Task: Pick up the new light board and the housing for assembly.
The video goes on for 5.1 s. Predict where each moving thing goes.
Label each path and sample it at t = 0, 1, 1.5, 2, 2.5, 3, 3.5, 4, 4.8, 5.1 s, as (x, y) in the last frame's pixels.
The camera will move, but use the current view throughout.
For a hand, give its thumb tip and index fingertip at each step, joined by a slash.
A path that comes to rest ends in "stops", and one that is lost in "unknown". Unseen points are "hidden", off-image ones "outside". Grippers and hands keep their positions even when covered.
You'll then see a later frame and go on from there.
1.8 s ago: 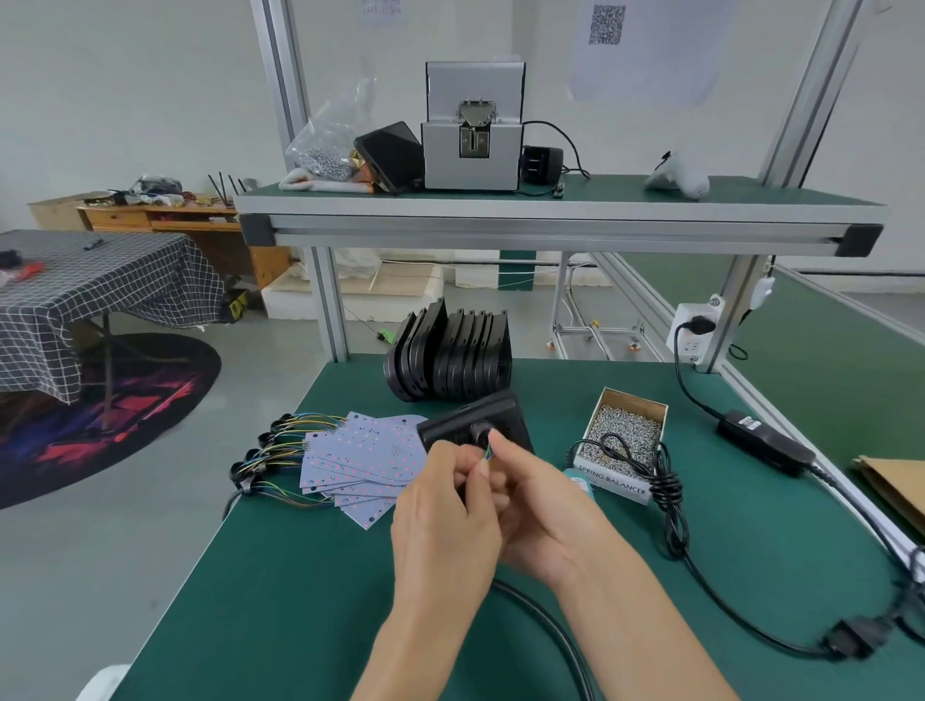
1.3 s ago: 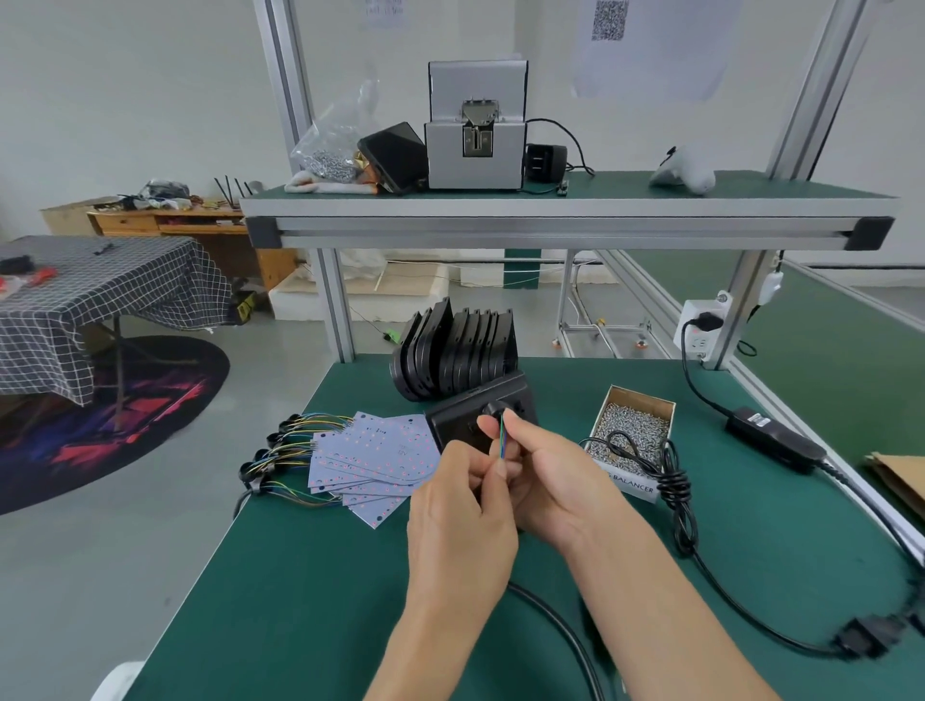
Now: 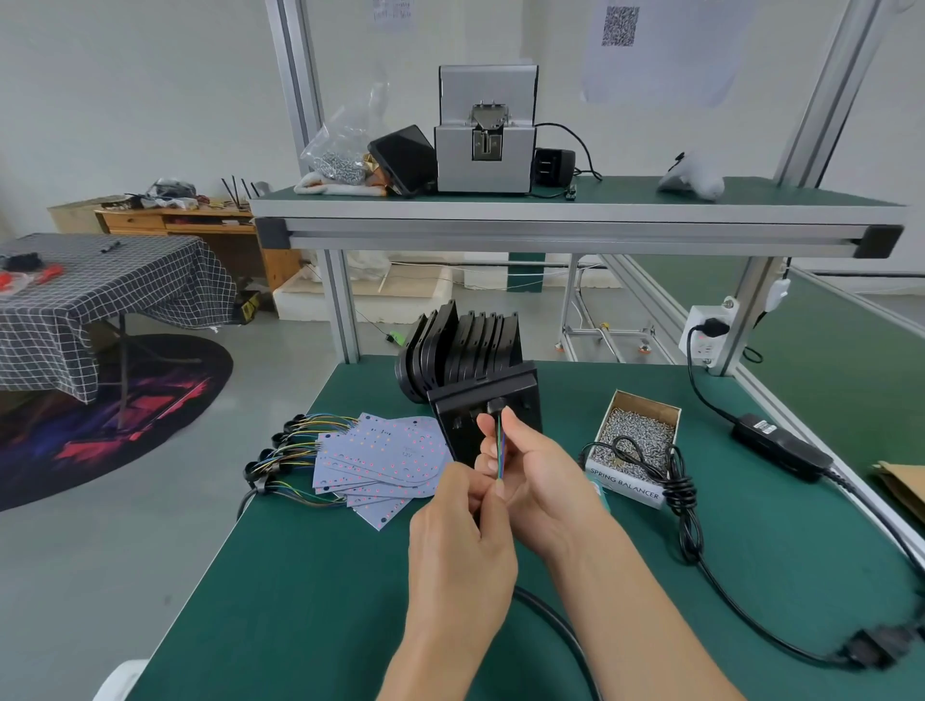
black lamp housing with light board: (488, 422) (502, 427) (478, 459) (511, 494) (562, 517) (542, 518) (546, 517) (557, 525) (525, 534) (517, 534)
left hand: (491, 485)/(496, 505) (490, 410)/(477, 471) (434, 403)/(415, 454) (468, 413)/(458, 460) (491, 448)/(503, 413) (490, 435)/(500, 411) (488, 427)/(506, 400) (485, 440)/(501, 424) (483, 444)/(489, 425) (475, 440)/(483, 420)
right hand: (498, 412)/(470, 428) (476, 439)/(473, 460) (514, 443)/(531, 382) (505, 450)/(516, 373) (560, 422)/(506, 428) (549, 424)/(515, 382) (554, 417)/(504, 405) (565, 400)/(510, 427) (532, 434)/(499, 398) (529, 434)/(499, 397)

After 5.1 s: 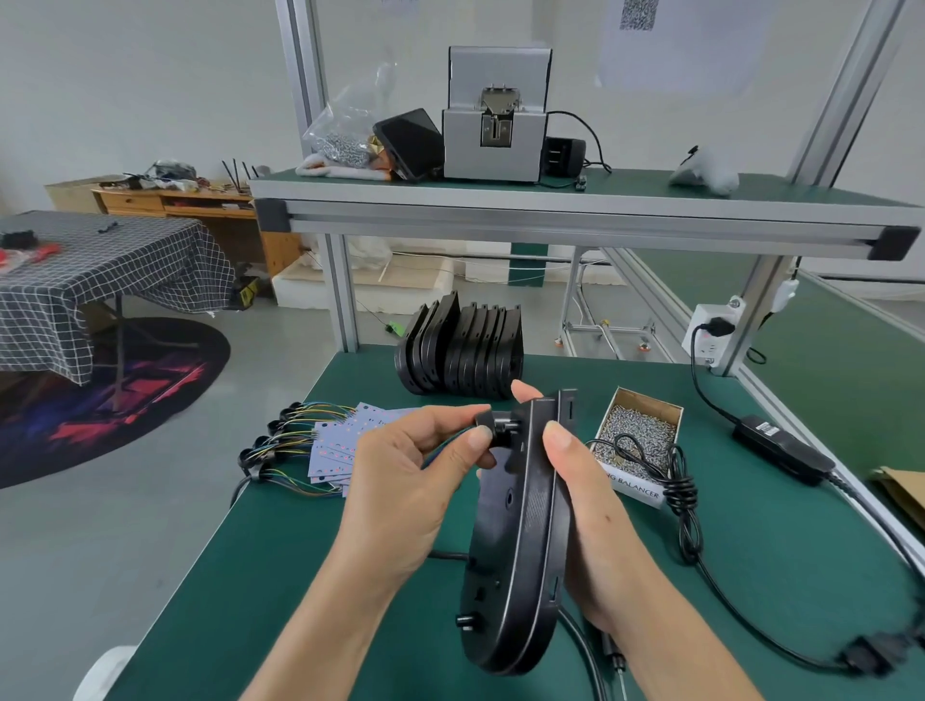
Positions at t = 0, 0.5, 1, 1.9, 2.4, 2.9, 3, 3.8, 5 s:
black lamp housing with light board: (519, 532) (529, 555) (528, 556) (556, 539) (554, 549) (557, 540) (555, 544) (560, 520) (501, 551)
left hand: (477, 434)/(486, 413) (488, 441)/(493, 399) (485, 447)/(496, 402) (506, 439)/(511, 415) (510, 446)/(516, 404) (504, 440)/(512, 405) (503, 445)/(514, 405) (503, 417)/(512, 436) (499, 437)/(483, 473)

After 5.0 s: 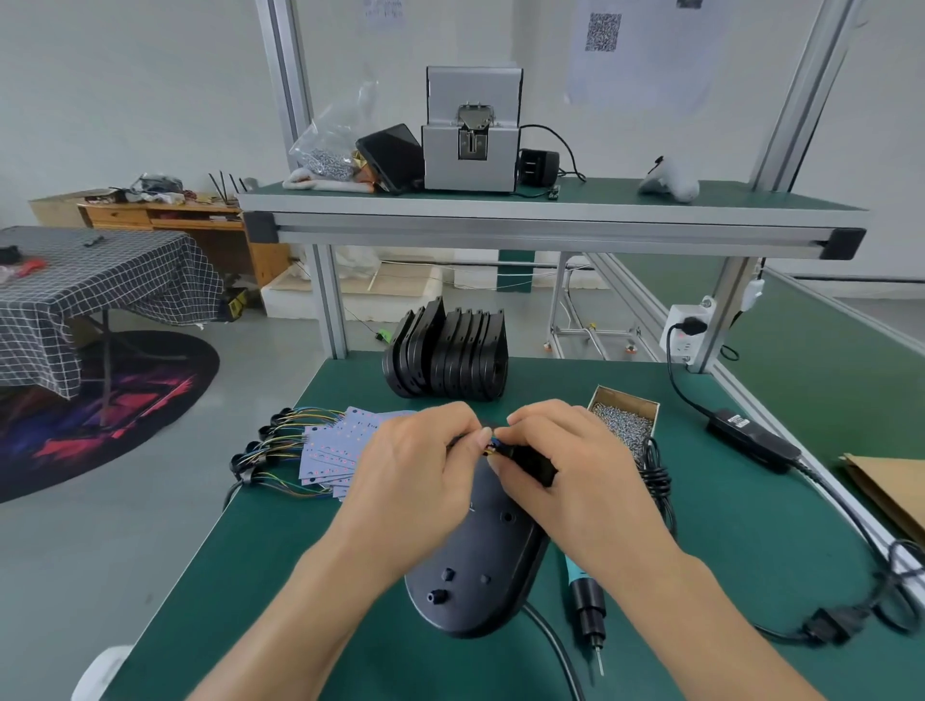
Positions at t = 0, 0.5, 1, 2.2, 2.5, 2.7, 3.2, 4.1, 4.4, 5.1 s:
black lamp housing with light board: (480, 535) (484, 527) (457, 473) (490, 505) (495, 505) (498, 503) (498, 503) (473, 482) (500, 529) (514, 527)
teal electric screwdriver: (581, 581) (581, 581) (581, 581) (581, 581) (581, 581) (581, 581) (581, 581) (581, 581) (581, 581) (614, 505)
left hand: (476, 429)/(462, 462) (467, 418)/(471, 451) (423, 407)/(442, 409) (466, 434)/(470, 426) (471, 432)/(473, 423) (475, 432)/(478, 422) (478, 429)/(477, 421) (448, 455)/(441, 443) (476, 503)/(470, 487) (489, 498)/(477, 505)
right hand: (501, 459)/(505, 443) (495, 454)/(496, 421) (456, 498)/(511, 422) (505, 433)/(513, 478) (509, 432)/(520, 477) (517, 431)/(521, 476) (518, 432)/(528, 482) (585, 501)/(598, 531) (557, 539)/(601, 543) (564, 517)/(584, 504)

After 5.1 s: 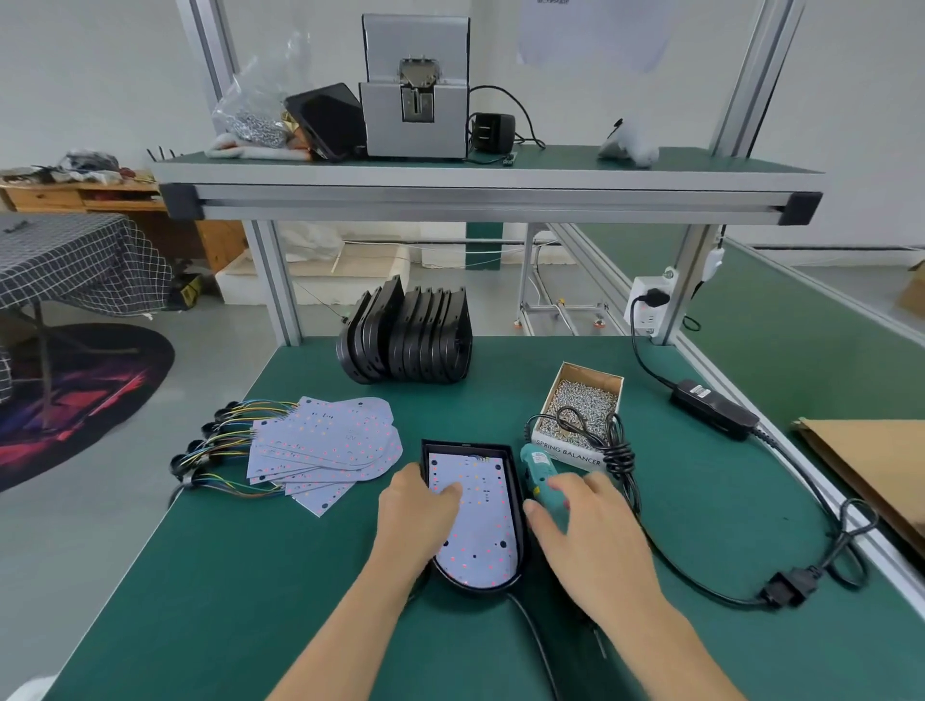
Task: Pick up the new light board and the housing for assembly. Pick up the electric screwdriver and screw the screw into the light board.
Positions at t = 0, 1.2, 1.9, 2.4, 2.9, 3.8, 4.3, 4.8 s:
teal electric screwdriver: (554, 513) (568, 500) (569, 496) (617, 479) (685, 430) (650, 400) (681, 407) (716, 426)
left hand: (452, 485)/(440, 493) (561, 411)/(564, 406) (563, 390)/(560, 395) (473, 398)/(475, 402) (497, 449)/(502, 462) (503, 471)/(499, 483) (509, 475)/(516, 477) (507, 495)/(525, 495)
right hand: (527, 501)/(548, 486) (541, 532)/(558, 513) (551, 530)/(576, 532) (598, 508)/(580, 502) (667, 393)/(644, 398) (609, 360)/(603, 361) (620, 360)/(620, 368) (635, 366)/(634, 376)

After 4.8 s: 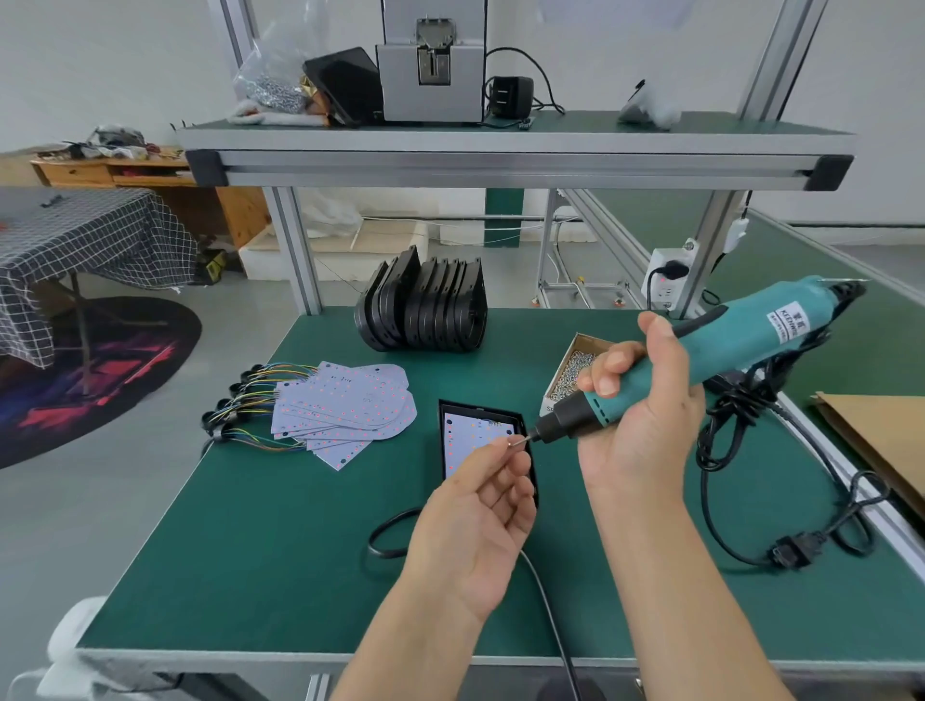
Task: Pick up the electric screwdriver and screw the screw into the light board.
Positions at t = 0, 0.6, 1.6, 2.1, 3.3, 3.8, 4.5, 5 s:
teal electric screwdriver: (701, 357) (705, 366) (695, 378) (676, 362) (609, 355) (602, 357) (598, 358) (595, 358)
small silver screw: (517, 442) (517, 449) (529, 461) (526, 427) (516, 430) stops
left hand: (513, 448)/(531, 448) (512, 457)/(529, 459) (516, 463)/(535, 480) (442, 429)/(436, 439) (468, 456)/(452, 455) stops
right hand: (641, 324)/(639, 333) (641, 336)/(639, 346) (654, 348)/(644, 348) (636, 335)/(635, 338) (573, 342)/(572, 342) (568, 341)/(566, 344) (562, 345)/(566, 348) (558, 349)/(562, 352)

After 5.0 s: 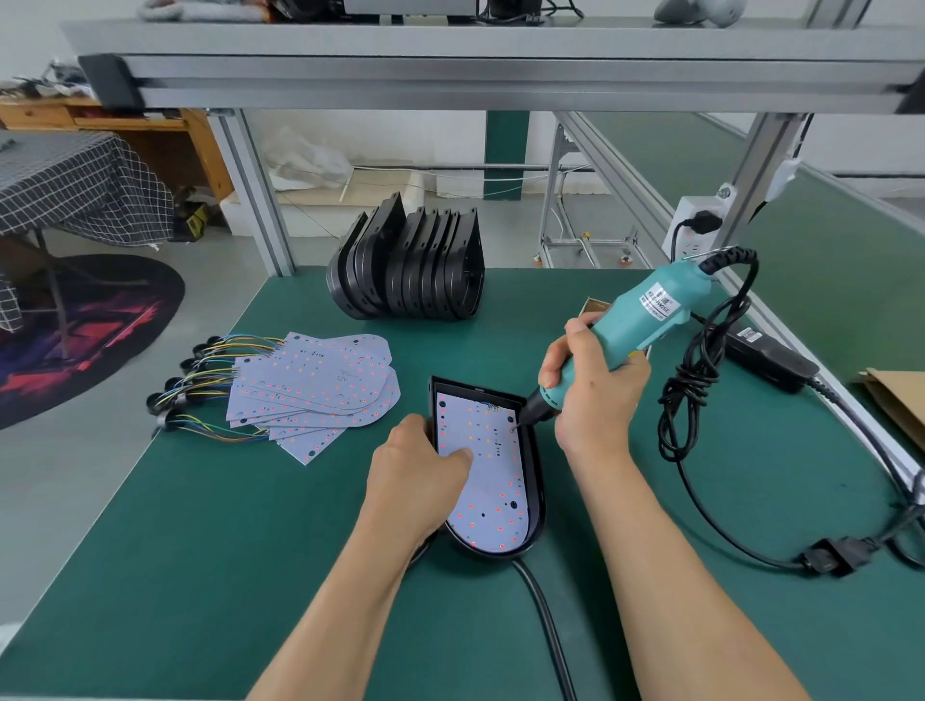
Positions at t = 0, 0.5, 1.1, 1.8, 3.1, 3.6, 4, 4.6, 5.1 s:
teal electric screwdriver: (619, 335) (621, 339) (720, 356) (735, 373) (723, 370) (721, 365) (707, 361) stops
left hand: (457, 447)/(438, 451) (457, 447)/(438, 451) (470, 428)/(424, 454) (567, 357)/(583, 359) (586, 354)/(588, 356) (550, 358)/(544, 365) (534, 388)/(527, 392) (545, 413)/(548, 413) (536, 413)/(544, 420)
right hand: (571, 323)/(577, 328) (574, 320)/(572, 320) (693, 322)/(681, 314) (710, 336)/(697, 332) (696, 338)/(686, 336) (705, 331)/(695, 330) (700, 321)/(690, 324) (704, 325)/(697, 327) (700, 324)/(689, 326)

